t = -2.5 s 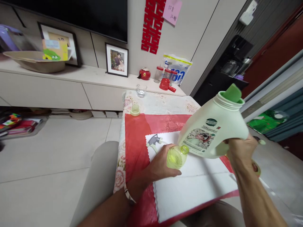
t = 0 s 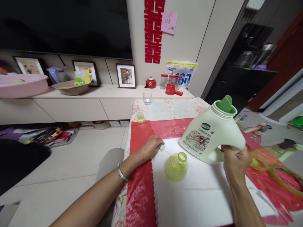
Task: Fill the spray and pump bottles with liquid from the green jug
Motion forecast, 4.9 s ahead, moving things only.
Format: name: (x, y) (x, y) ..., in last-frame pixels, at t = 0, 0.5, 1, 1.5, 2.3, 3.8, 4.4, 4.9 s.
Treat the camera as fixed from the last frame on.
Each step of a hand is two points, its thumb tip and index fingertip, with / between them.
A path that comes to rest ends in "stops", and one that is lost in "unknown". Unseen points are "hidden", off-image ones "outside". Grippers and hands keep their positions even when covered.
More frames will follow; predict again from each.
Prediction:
pale green detergent jug: (211, 136) (208, 136) (205, 136) (200, 137) stops
translucent green jug cap: (141, 117) (139, 116) (142, 115) (203, 87) (217, 96) (216, 92) (214, 90) (217, 98)
left hand: (157, 147)/(165, 147) (142, 120)/(134, 109) (144, 116)/(141, 112) (211, 86)/(204, 76) (226, 96)/(222, 83) (226, 86)/(219, 83) (219, 77)/(213, 87) (226, 94)/(219, 89)

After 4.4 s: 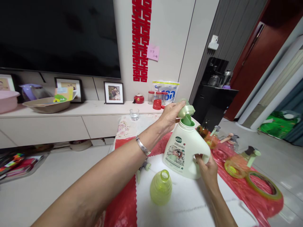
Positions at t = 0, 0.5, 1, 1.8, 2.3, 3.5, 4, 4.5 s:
translucent green jug cap: (186, 110) (189, 116) (189, 118) stops
yellow-green ribbed spray bottle: (161, 187) (161, 187) (161, 187) (161, 187) (163, 184) (165, 193) stops
left hand: (188, 100)/(185, 107) (195, 113)/(190, 109) (195, 118)/(191, 110) (162, 130)/(164, 127) (171, 211)/(159, 164) (164, 223)/(165, 182) (164, 220)/(165, 180) (163, 220)/(164, 181)
right hand: (196, 154)/(199, 153) (197, 154)/(199, 152) (196, 154)/(199, 152) (195, 160)/(196, 155) (200, 175)/(205, 161) (143, 166)/(148, 163) unknown

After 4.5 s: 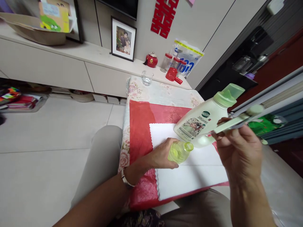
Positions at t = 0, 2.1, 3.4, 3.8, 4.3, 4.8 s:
grey and green trigger spray head: hidden (195, 139) (198, 139) (199, 141) (202, 146) (202, 145)

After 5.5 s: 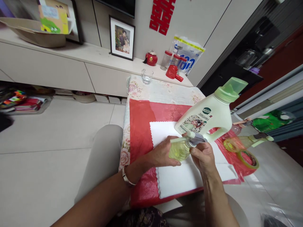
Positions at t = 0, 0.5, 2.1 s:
left hand: (180, 166)/(182, 140) (180, 166)/(181, 140) (178, 161)/(176, 136)
right hand: (190, 148)/(186, 135) (191, 148)/(186, 136) (176, 151)/(188, 142)

